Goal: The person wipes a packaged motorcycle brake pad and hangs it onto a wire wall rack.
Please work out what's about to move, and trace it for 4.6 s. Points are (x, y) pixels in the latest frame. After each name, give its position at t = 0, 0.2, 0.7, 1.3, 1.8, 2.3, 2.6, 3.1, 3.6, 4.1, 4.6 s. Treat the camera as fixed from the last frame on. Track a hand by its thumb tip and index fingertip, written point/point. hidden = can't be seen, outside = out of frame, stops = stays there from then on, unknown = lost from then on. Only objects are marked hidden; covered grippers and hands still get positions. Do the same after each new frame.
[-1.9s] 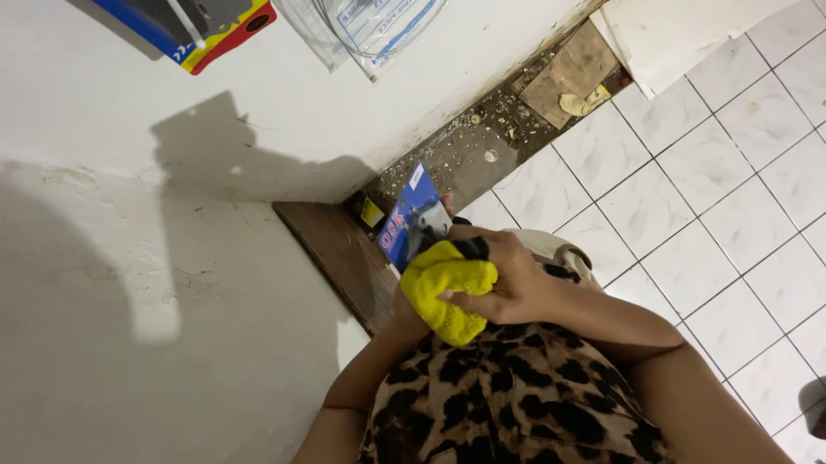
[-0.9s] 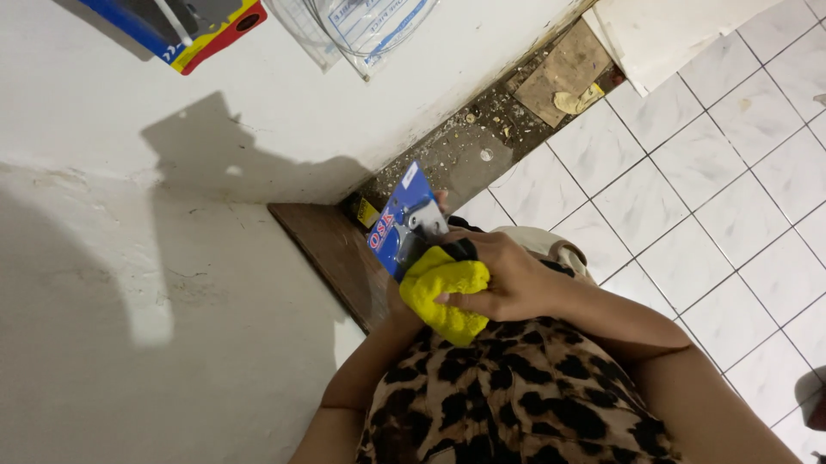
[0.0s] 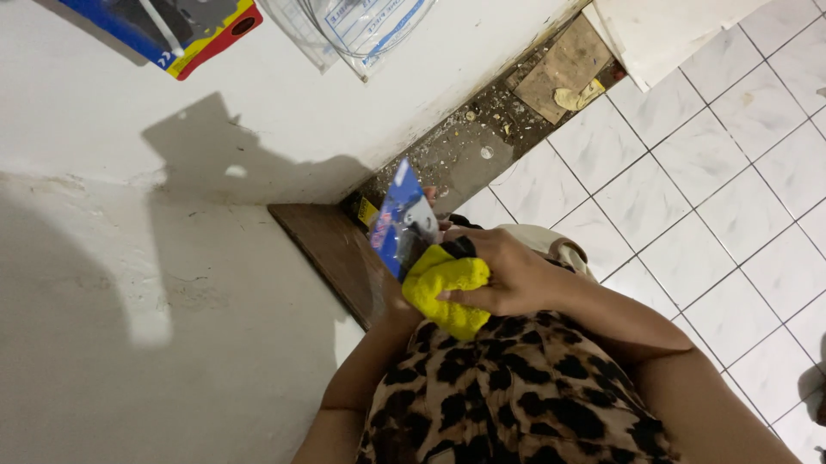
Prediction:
blue packaged brake pad: (407, 231) (421, 230) (425, 219) (397, 222) (389, 247) (405, 243) (413, 244) (416, 245) (440, 246) (451, 252) (453, 251)
yellow cleaning cloth: (447, 289) (448, 282) (451, 271) (475, 248) (477, 247) (483, 195) (508, 203) (510, 203) (510, 257) (513, 245) (514, 247)
left hand: (398, 248)/(428, 212) (422, 265)/(444, 239) (445, 247)/(443, 212) (349, 267)/(409, 204) (346, 289)/(386, 196) (363, 277)/(431, 240) (363, 263)/(436, 213) (379, 266)/(435, 215) (440, 296)/(422, 268) (426, 284)/(463, 255) (445, 296)/(461, 250)
right hand: (443, 297)/(433, 271) (444, 289)/(436, 255) (445, 280)/(440, 251) (469, 264)/(468, 230) (480, 270)/(473, 225) (482, 223)/(484, 186) (500, 206)/(504, 176) (499, 207)/(504, 176) (504, 274)/(516, 238) (494, 261)/(506, 226) (502, 261)/(512, 226)

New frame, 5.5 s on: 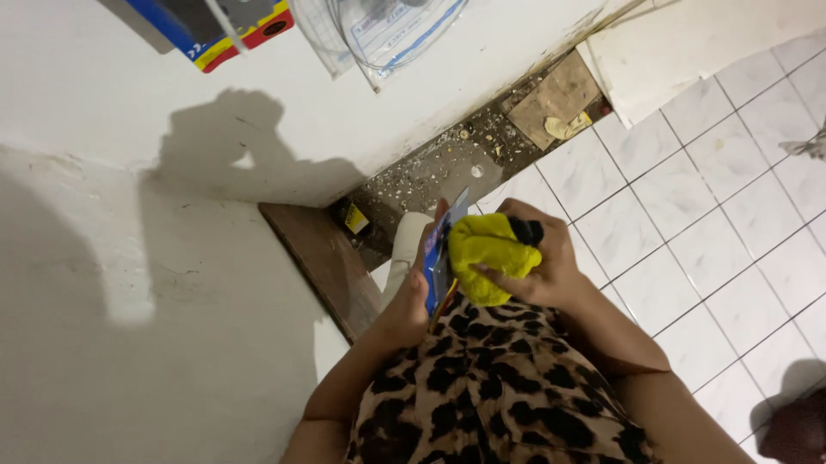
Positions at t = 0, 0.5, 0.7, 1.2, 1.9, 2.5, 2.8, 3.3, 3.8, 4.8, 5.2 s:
blue packaged brake pad: (443, 256) (439, 247) (431, 242) (378, 206) (391, 218) (419, 211) (399, 199) (409, 206) (413, 213) (397, 212) (407, 219)
yellow cleaning cloth: (493, 255) (466, 220) (455, 204) (429, 168) (463, 194) (464, 210) (448, 245) (461, 246) (466, 258) (470, 272) (471, 272)
left hand: (413, 269)/(441, 213) (424, 260)/(432, 237) (406, 240)/(454, 246) (361, 222)/(368, 160) (363, 228)/(396, 200) (420, 248)/(418, 227) (392, 243)/(408, 182) (425, 269)/(404, 174) (429, 290)/(423, 180) (396, 272)/(400, 172) (408, 293)/(408, 171)
right hand: (476, 267)/(483, 237) (454, 231)/(449, 191) (441, 216)/(433, 176) (417, 179)/(407, 147) (452, 204)/(450, 169) (445, 234)/(442, 193) (449, 260)/(444, 219) (451, 267)/(446, 230) (459, 276)/(452, 235) (474, 295)/(457, 251) (475, 291)/(456, 241)

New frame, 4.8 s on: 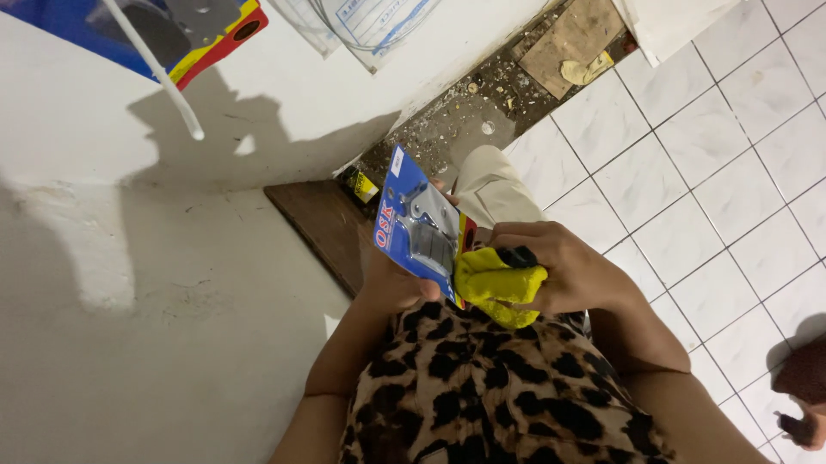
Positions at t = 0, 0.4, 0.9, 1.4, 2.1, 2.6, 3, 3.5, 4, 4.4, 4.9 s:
blue packaged brake pad: (425, 229) (435, 237) (450, 252) (465, 253) (467, 251) (458, 248) (453, 255) (444, 248) (432, 246) (439, 246) (432, 238)
yellow cleaning cloth: (498, 284) (500, 285) (535, 270) (525, 278) (520, 272) (509, 273) (519, 212) (507, 266) (507, 231) (510, 232) (496, 227)
left hand: (429, 296)/(424, 181) (441, 317)/(433, 181) (475, 335)/(472, 220) (466, 339)/(450, 263) (480, 324)/(467, 260) (478, 322)/(486, 226) (447, 317)/(449, 208) (450, 323)/(465, 209) (420, 312)/(439, 225) (423, 315)/(444, 228) (411, 294)/(435, 207)
right hand: (503, 305)/(485, 263) (504, 303)/(484, 255) (528, 292)/(517, 241) (526, 303)/(505, 249) (512, 289)/(495, 236) (508, 291)/(494, 247) (504, 228)/(502, 183) (508, 275)/(503, 230) (494, 257)/(494, 214) (490, 253)/(497, 207) (477, 240)/(494, 191)

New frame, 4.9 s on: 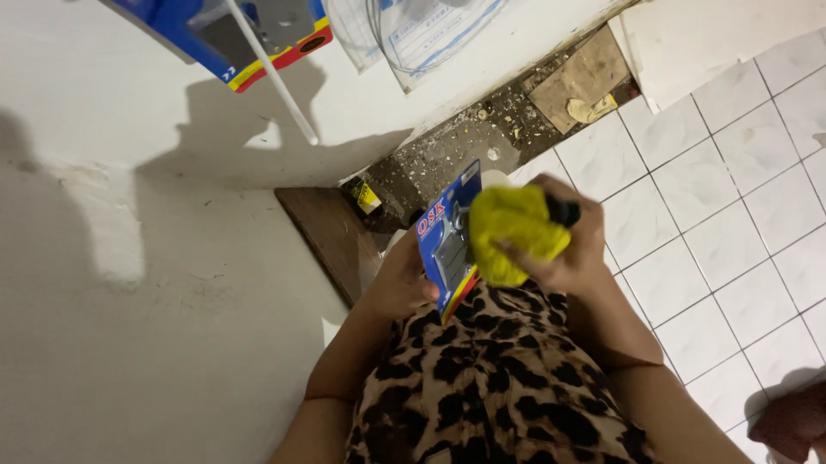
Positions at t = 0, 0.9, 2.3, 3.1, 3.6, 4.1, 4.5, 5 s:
blue packaged brake pad: (450, 241) (441, 225) (461, 273) (422, 258) (459, 249) (467, 255) (471, 247) (471, 237)
yellow cleaning cloth: (519, 233) (531, 185) (534, 256) (556, 236) (560, 243) (533, 254) (531, 255) (528, 260)
left hand: (429, 293)/(452, 212) (399, 261)/(425, 210) (454, 365)/(477, 240) (381, 343)/(446, 201) (447, 331)/(462, 198) (470, 345)/(487, 222) (465, 330)/(482, 229) (457, 310)/(486, 234)
right hand: (500, 244)/(518, 198) (512, 202)/(532, 156) (513, 275)/(521, 218) (556, 255)/(558, 220) (548, 262)/(559, 210) (519, 272)/(530, 224) (515, 277)/(521, 226) (512, 282)/(517, 233)

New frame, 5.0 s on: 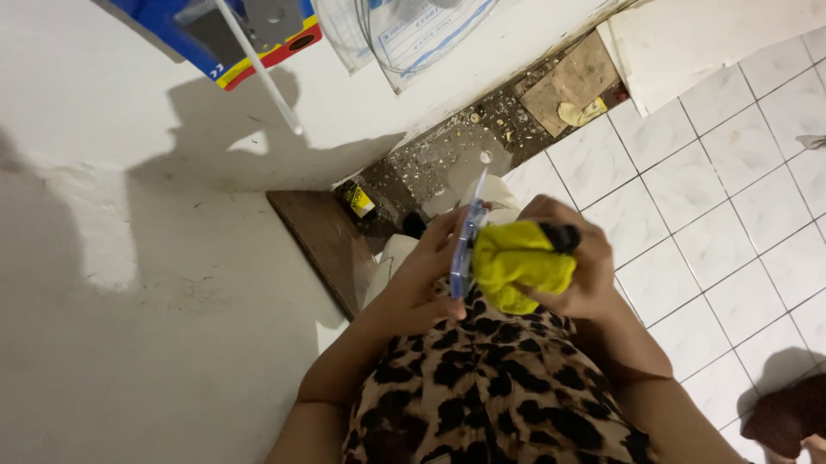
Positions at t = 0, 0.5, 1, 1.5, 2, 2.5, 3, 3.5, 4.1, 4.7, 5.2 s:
blue packaged brake pad: (467, 242) (463, 236) (463, 238) (446, 234) (433, 230) (405, 236) (429, 237) (461, 243) (461, 238) (428, 232) (442, 244)
yellow cleaning cloth: (524, 264) (515, 272) (519, 280) (510, 280) (495, 269) (494, 251) (535, 250) (515, 251) (510, 237) (537, 265) (503, 268)
left hand: (455, 315)/(482, 239) (440, 294)/(470, 208) (460, 299)/(476, 217) (468, 300)/(463, 224) (460, 299)/(454, 226) (397, 284)/(422, 194) (391, 288)/(434, 248) (449, 308)/(476, 223) (454, 301)/(464, 211) (395, 280)/(428, 230) (442, 319)/(459, 212)
right hand: (508, 286)/(513, 238) (499, 295)/(501, 241) (502, 306)/(505, 248) (481, 301)/(502, 249) (471, 283)/(494, 244) (503, 275)/(493, 230) (524, 269)/(535, 216) (506, 273)/(503, 235) (506, 273)/(477, 240) (527, 281)/(523, 230) (514, 305)/(483, 259)

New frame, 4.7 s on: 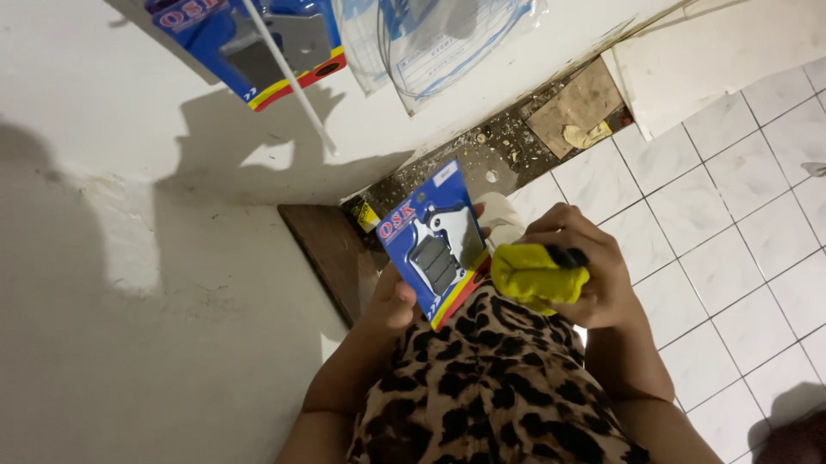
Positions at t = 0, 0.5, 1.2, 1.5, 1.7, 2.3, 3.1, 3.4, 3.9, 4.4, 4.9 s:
blue packaged brake pad: (434, 246) (447, 255) (468, 261) (458, 256) (457, 256) (465, 260) (472, 265) (474, 267) (466, 266) (472, 277) (471, 279)
yellow cleaning cloth: (538, 276) (506, 279) (536, 259) (534, 277) (513, 264) (517, 280) (528, 269) (528, 270) (514, 304) (533, 256) (531, 260)
left hand: (402, 292)/(433, 244) (447, 326)/(463, 225) (444, 316)/(482, 272) (430, 292)/(472, 251) (429, 291)/(463, 237) (448, 302)/(473, 232) (459, 315)/(482, 235) (468, 328)/(484, 242) (449, 336)/(482, 260) (455, 343)/(474, 257) (456, 342)/(476, 255)
right hand: (529, 292)/(524, 242) (516, 315)/(486, 270) (518, 286)/(523, 232) (531, 295)/(536, 236) (506, 289)/(512, 239) (512, 298)/(518, 250) (524, 297)/(523, 240) (523, 307)/(523, 247) (516, 321)/(509, 265) (524, 277)/(531, 221) (522, 280)/(525, 224)

